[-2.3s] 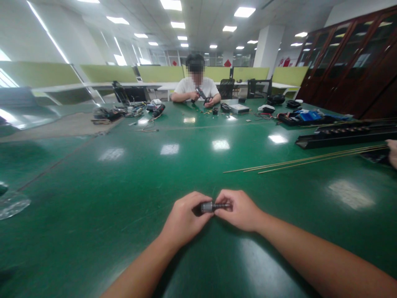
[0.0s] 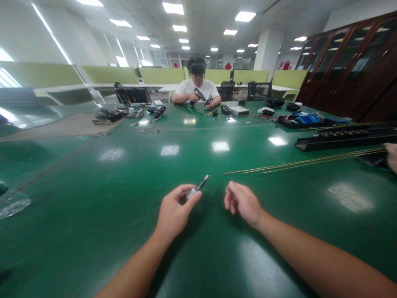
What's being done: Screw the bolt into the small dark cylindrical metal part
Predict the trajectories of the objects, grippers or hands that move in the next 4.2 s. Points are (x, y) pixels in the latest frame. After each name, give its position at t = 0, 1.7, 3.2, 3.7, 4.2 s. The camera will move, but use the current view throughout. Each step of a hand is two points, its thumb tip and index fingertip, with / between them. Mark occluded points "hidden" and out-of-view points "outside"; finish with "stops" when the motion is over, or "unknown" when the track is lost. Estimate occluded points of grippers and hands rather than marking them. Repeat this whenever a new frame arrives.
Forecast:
small dark cylindrical metal part with bolt shaft: (194, 191) hidden hidden hidden (136, 218)
left hand: (201, 193)/(196, 190) (175, 252)/(174, 226) unknown
right hand: (229, 181)/(227, 195) (211, 219)/(219, 220) (208, 251)/(208, 237) stops

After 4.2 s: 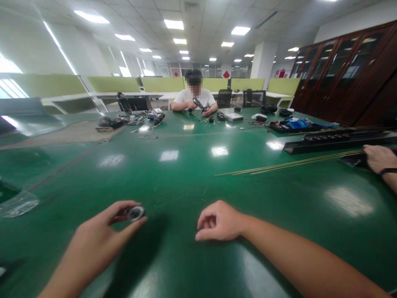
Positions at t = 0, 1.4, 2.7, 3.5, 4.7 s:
small dark cylindrical metal part with bolt shaft: (134, 214) (199, 200) (195, 196) (198, 203) (199, 204)
left hand: (147, 217)/(139, 207) (203, 205)/(205, 198) (205, 201)/(200, 198) (202, 207)/(205, 200) (202, 207)/(202, 201)
right hand: (196, 242)/(200, 233) (209, 215)/(206, 206) (209, 217)/(206, 208) (205, 211)/(205, 200) (206, 208)/(206, 204)

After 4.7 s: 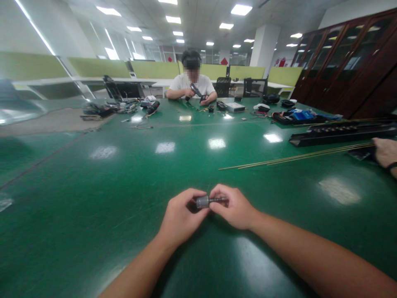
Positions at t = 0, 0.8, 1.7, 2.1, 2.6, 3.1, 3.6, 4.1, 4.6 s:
small dark cylindrical metal part with bolt shaft: (203, 202) (202, 201) (197, 198) (195, 197) (194, 195) (183, 182) (135, 207) hidden hidden
left hand: (208, 206)/(207, 199) (206, 204)/(205, 196) (202, 203)/(199, 193) (201, 202)/(198, 192) (201, 200)/(196, 190) (190, 183)/(187, 179) (157, 207)/(151, 196) unknown
right hand: (212, 207)/(211, 202) (212, 204)/(212, 203) (211, 201)/(212, 201) (213, 197)/(213, 199) (215, 190)/(217, 195) (221, 180)/(227, 201) (218, 181)/(222, 203) (216, 186)/(218, 202) (208, 207)/(213, 209)

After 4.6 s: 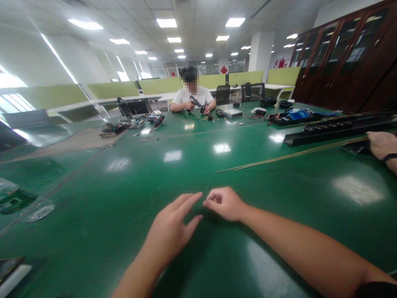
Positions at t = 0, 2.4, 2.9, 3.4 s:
small dark cylindrical metal part with bolt shaft: hidden (147, 202) (200, 197) (202, 202)
left hand: (195, 219)/(198, 199) (169, 203)/(163, 196) (204, 202)/(204, 193) (204, 204)/(205, 198)
right hand: (203, 204)/(208, 207) (203, 217)/(205, 213) (210, 210)/(209, 206) (210, 211)/(212, 209)

